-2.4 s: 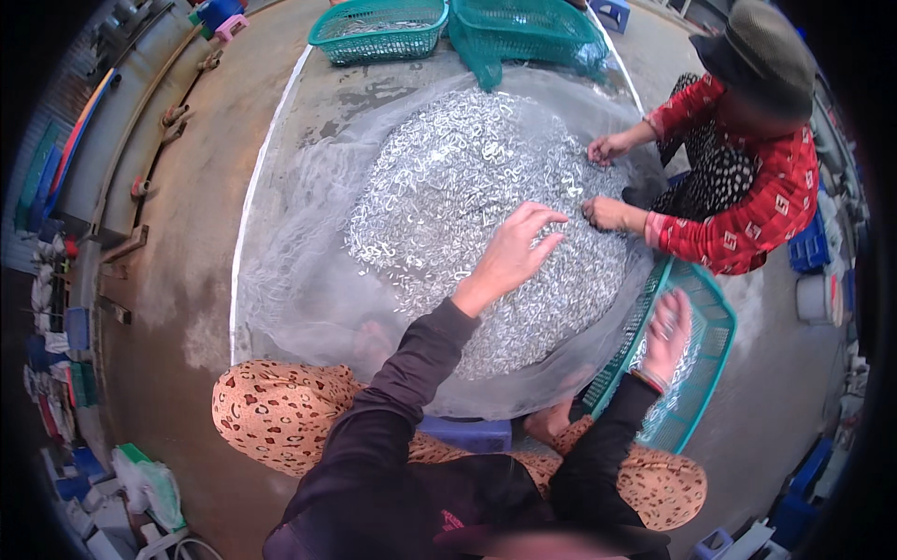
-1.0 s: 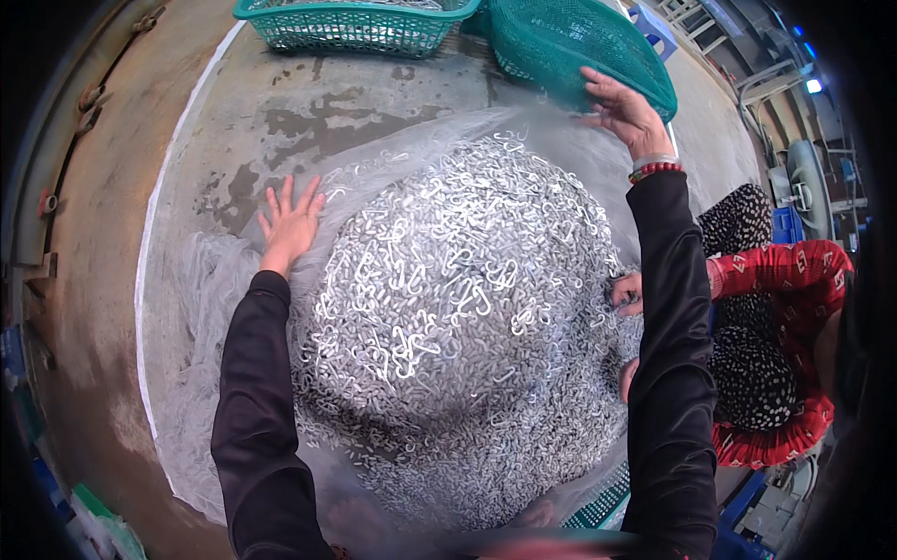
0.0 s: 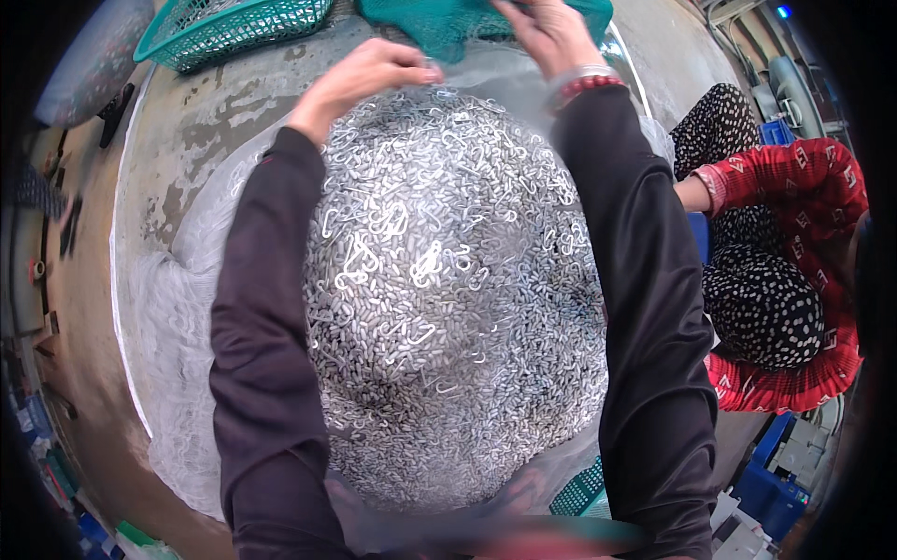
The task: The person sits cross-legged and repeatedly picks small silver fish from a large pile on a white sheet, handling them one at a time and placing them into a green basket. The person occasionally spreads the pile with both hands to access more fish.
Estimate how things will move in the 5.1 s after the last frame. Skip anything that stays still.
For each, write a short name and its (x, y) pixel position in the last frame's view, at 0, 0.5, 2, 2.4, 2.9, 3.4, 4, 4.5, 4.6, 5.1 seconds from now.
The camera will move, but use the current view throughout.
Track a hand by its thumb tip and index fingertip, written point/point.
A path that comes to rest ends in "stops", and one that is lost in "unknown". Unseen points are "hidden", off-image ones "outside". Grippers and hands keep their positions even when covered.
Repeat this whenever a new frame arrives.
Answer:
green mesh net: (469, 22) (461, 17) (488, 37) (467, 62) (795, 308) stops
handful of small silver fish: hidden hidden hidden hidden hidden (399, 408) (486, 418) (393, 404) (391, 382) (428, 341)
left hand: (434, 78)/(433, 78) (398, 71)/(396, 69) (364, 76)/(362, 50) (357, 153)/(357, 166) (346, 311)/(358, 287) (393, 422)/(395, 427) (335, 334)/(326, 289) (384, 437)/(380, 391) (379, 415)/(364, 363) (358, 350)/(344, 327)
right hand: (503, 3)/outside (429, 76)/(410, 36) outside outside (582, 84)/(548, 47) (426, 409)/(411, 370) (486, 413)/(482, 388) (413, 400)/(389, 368) (402, 376)/(390, 346) (417, 344)/(419, 323)

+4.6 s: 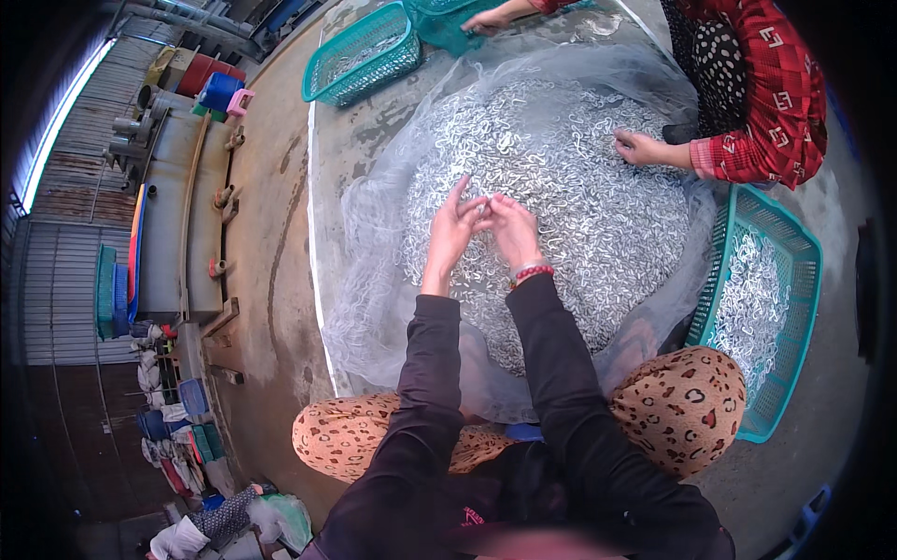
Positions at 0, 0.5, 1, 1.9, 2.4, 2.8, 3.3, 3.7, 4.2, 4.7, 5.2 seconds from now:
handful of small silver fish: (493, 211) (521, 198) (522, 201) (535, 173) (544, 140) (514, 145) (518, 135) (503, 127) (504, 129) (499, 132) (495, 139)
left hand: (477, 210)/(467, 182) (473, 199)/(467, 193) (483, 178)/(484, 172) (468, 178)/(466, 177) (450, 181)/(447, 179) (483, 146)/(478, 139) (471, 144)/(468, 138) (478, 154)/(471, 153) (475, 144)/(463, 145) (470, 147)/(464, 151) (468, 157)/(461, 160)
right hand: (495, 199)/(490, 190) (513, 199)/(513, 188) (518, 187)/(517, 179) (524, 164)/(529, 157) (534, 131)/(534, 127) (507, 135)/(506, 133) (508, 127)/(507, 128) (491, 124)/(491, 120) (492, 125)/(494, 119) (485, 122)/(487, 120) (481, 130)/(485, 132)

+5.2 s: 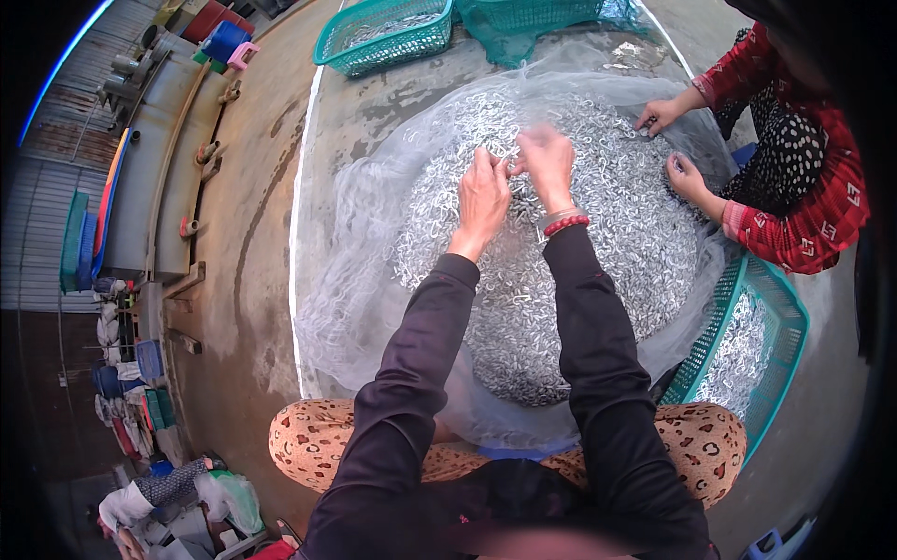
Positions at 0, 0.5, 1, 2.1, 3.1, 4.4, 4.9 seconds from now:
white mesh sheet: (516, 255) (516, 255) (516, 255) (516, 255) (503, 224) (511, 262) (511, 262)
handful of small silver fish: (533, 150) (543, 159) (540, 163) (571, 204) (621, 259) hidden hidden
left hand: (501, 162)/(493, 164) (514, 172)/(504, 168) (510, 172)/(504, 167) (506, 191)/(495, 187) (340, 87)/(339, 82) (515, 193)/(534, 173) (523, 311)/(531, 294)
right hand: (521, 137)/(523, 139) (533, 144)/(533, 144) (529, 144)/(532, 143) (579, 175)/(573, 174) (630, 238)/(623, 235) (536, 229)/(543, 205) (570, 310)/(564, 294)

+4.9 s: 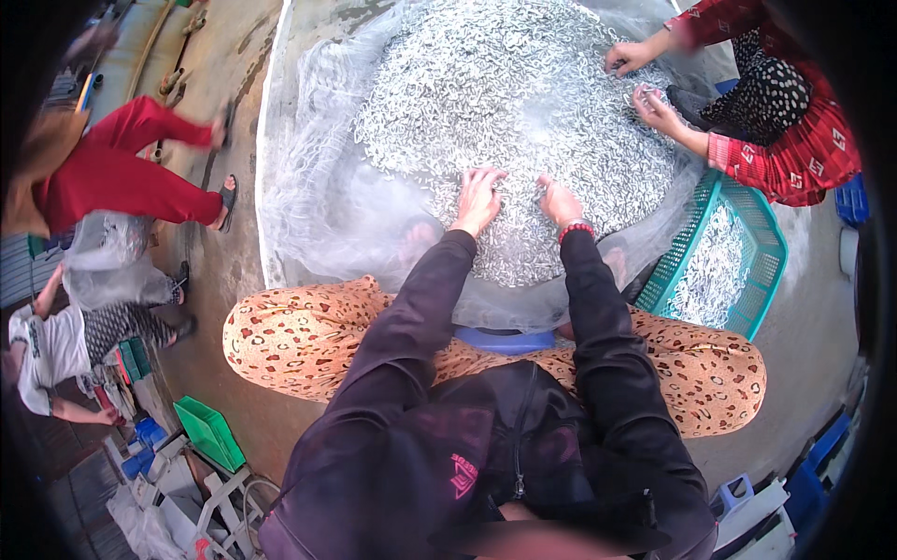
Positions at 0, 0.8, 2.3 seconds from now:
left hand: (498, 193)/(507, 176) (507, 171)/(500, 144) (514, 168)/(498, 126)
right hand: (546, 198)/(539, 184) (549, 193)/(549, 193) (535, 171)/(532, 169)

